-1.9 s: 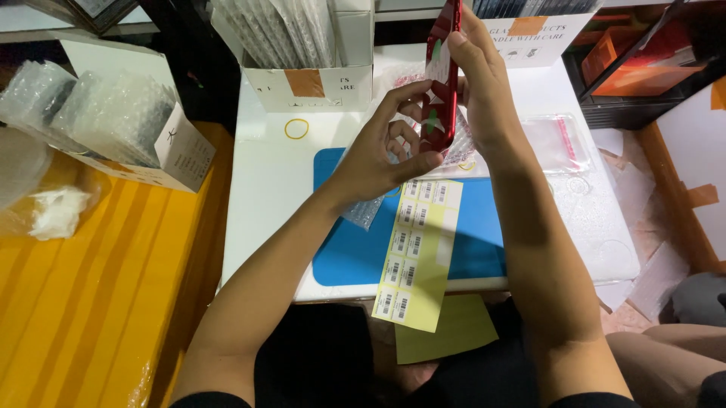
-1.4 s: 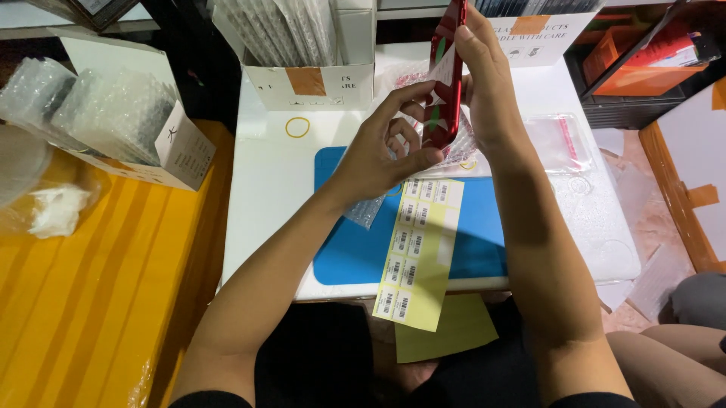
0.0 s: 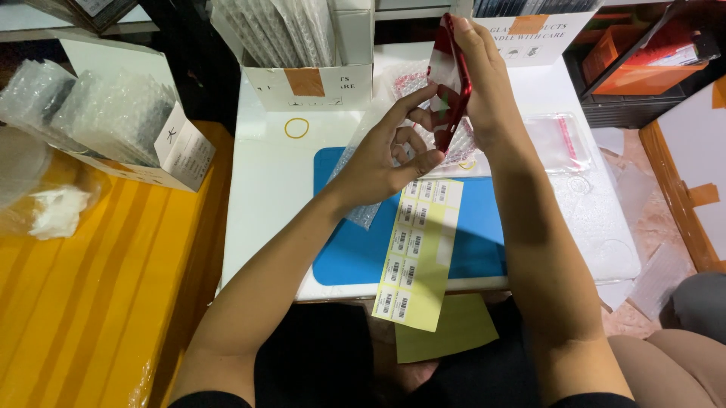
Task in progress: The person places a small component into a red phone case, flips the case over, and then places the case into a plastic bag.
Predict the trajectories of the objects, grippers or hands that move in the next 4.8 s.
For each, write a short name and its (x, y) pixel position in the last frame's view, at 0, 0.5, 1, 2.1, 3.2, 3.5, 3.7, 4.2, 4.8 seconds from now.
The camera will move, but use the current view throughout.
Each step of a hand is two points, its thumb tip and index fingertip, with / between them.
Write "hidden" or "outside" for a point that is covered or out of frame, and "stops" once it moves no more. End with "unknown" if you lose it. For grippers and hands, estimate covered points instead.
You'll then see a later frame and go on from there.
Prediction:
red phone case: (449, 85) (450, 84) (450, 82) (436, 76) (439, 70) (438, 71) (438, 72) (433, 71) (433, 75)
left hand: (445, 158)/(438, 89) (443, 154)/(437, 90) (444, 158)/(437, 90) (435, 138)/(408, 83) (427, 130)/(418, 103) (427, 130)/(417, 109) (427, 128)/(418, 108) (417, 118)/(410, 102) (426, 128)/(422, 101)
right hand: (464, 21)/(440, 26) (466, 22)/(446, 38) (466, 22)/(446, 38) (466, 42)/outside (464, 47)/(461, 22) (462, 47)/(457, 23) (463, 49)/(457, 25) (453, 54)/(456, 32) (459, 35)/outside

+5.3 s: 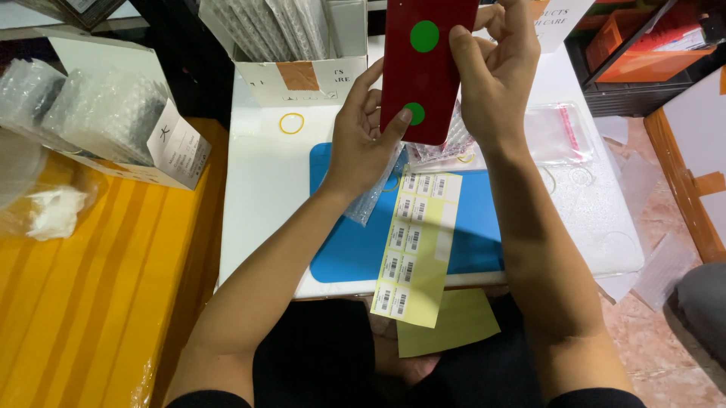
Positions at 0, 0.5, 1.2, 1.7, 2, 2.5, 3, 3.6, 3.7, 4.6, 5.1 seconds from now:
red phone case: (424, 66) (423, 77) (423, 90) (425, 92) (429, 96) (416, 86) (408, 79) (408, 81) (406, 89) (318, 80) (268, 76)
empty bubble wrap sleeve: (368, 190) (368, 190) (368, 190) (368, 190) (368, 190) (368, 190) (368, 190) (368, 190) (368, 190) (368, 190) (405, 31)
left hand: (408, 111)/(389, 62) (408, 112)/(404, 68) (410, 116)/(437, 94) (411, 118)/(436, 97) (416, 124)/(436, 101) (414, 117)/(410, 96) (409, 109)/(399, 84) (398, 101)/(374, 48) (404, 113)/(384, 52) (304, 75)/(342, 64) (245, 80)/(315, 64)
right hand: (463, 24)/outside (441, 38)/outside (422, 54)/(446, 8) (425, 52)/(446, 8) (428, 53)/(454, 7) (440, 41)/outside (449, 31)/outside (441, 37)/(447, 26) (421, 51)/outside (405, 95)/(395, 84) (500, 18)/(499, 11)

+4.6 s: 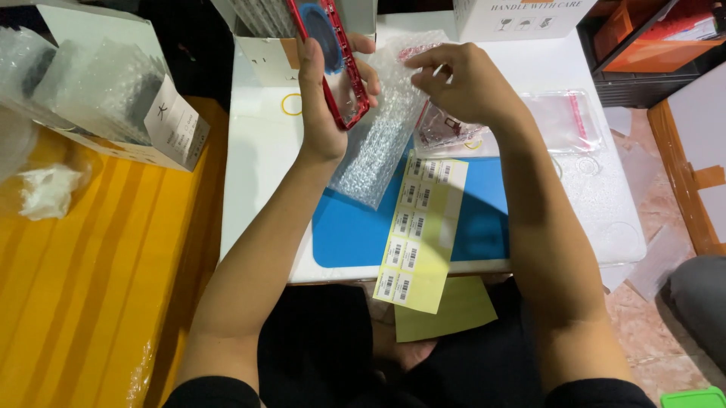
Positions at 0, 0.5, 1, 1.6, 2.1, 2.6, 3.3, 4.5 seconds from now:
red phone case: (329, 54) (278, 47) (306, 50) (364, 58) (411, 68) (383, 59) (398, 83) (390, 82)
empty bubble wrap sleeve: (381, 125) (427, 1) hidden hidden hidden hidden hidden hidden
stack of bubble-wrapped phone cases: (441, 109) (441, 109) (441, 109) (441, 109) (441, 109) (441, 109) (441, 109) (440, 56)
small packet with red components: (445, 124) (445, 124) (445, 124) (445, 124) (445, 124) (445, 124) (445, 124) (476, 79)
left hand: (315, 48)/(354, 39) (253, 50)/(327, 37) (285, 46)/(348, 45) (348, 48)/(390, 41) (379, 60)/(381, 39) (364, 50)/(373, 31) (376, 64)/(375, 77) (370, 71)/(374, 76)
right hand: (415, 76)/(404, 63) outside outside (478, 2)/(474, 13) (441, 22)/(443, 21) (537, 13)/(530, 21) (441, 100)/(469, 59) (445, 111)/(472, 32)

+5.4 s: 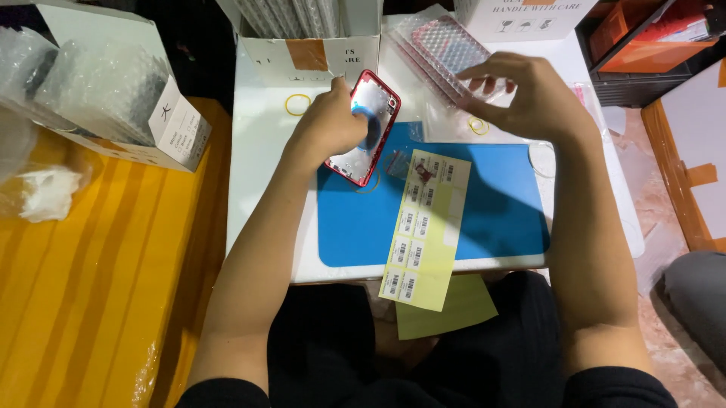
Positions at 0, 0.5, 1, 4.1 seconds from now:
left hand: (350, 118)/(341, 87) (340, 127)/(340, 126) (409, 114)/(396, 112) (429, 121)/(422, 97)
right hand: (461, 110)/(459, 80) (460, 150)/(481, 46) (460, 143)/(480, 47) unknown

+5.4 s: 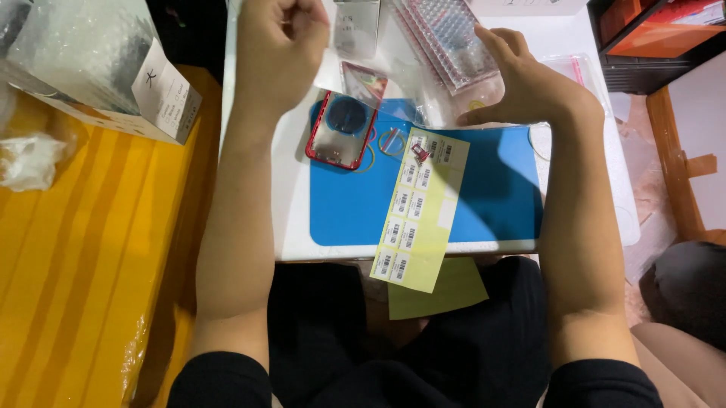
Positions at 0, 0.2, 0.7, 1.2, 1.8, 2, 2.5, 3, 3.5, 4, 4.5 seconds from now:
red phone case: (346, 117) (346, 117) (346, 117) (346, 117) (346, 117) (346, 117) (346, 117) (334, 120) (341, 124) (363, 106) (490, 7)
clear plastic bag with white header: (357, 57) (328, 55) (355, 70) (417, 49) (416, 40) (414, 38) (298, 17) (289, 28) (310, 27) (304, 15) (236, 9)
left hand: (319, 31)/(321, 36) (266, 4)/(248, 2) (314, 39)/(297, 43) outside (413, 55)/(399, 70) (416, 54)/(399, 69) outside (318, 8)/(310, 17) (333, 10)/(319, 2) (328, 4)/outside outside/(309, 10)
right hand: (463, 126)/(478, 28) (466, 125)/(481, 28) (443, 126)/(411, 69) (434, 94)/(432, 86) (430, 93)/(424, 75) (435, 80)/(432, 84) (372, 158)/(364, 143) (363, 173)/(345, 164) (337, 181)/(371, 106) (369, 152)/(378, 71) (508, 67)/outside

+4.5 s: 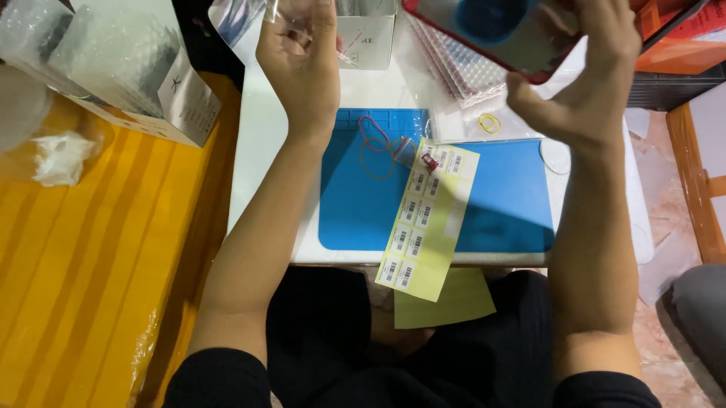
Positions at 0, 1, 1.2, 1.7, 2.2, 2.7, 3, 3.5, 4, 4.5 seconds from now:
red phone case: (495, 23) (436, 45) (437, 42) (436, 45) (446, 39) (448, 38) (437, 43) (423, 51) (390, 48) (363, 41)
clear plastic bag with white header: (259, 20) (286, 29) (286, 30) (294, 29) (288, 31) (286, 30) (286, 34) (296, 45) (275, 37) (295, 50)
left hand: (326, 2)/(326, 23) (350, 17)/(354, 22) (348, 18)/(352, 19) (353, 16)/(348, 36) (339, 8)/(345, 39) (337, 7)/(346, 35) (344, 14)/(355, 29) (394, 37)/(386, 39) (385, 40)/(390, 32) (354, 29)/(347, 33)
right hand: (517, 80)/outside (475, 109)/(491, 13) (482, 104)/(501, 9) (487, 104)/(505, 13) (492, 98)/(512, 12) (490, 100)/(509, 22) (479, 106)/(495, 26) (472, 112)/(489, 24) (496, 112)/(489, 18) (409, 174)/(397, 149)

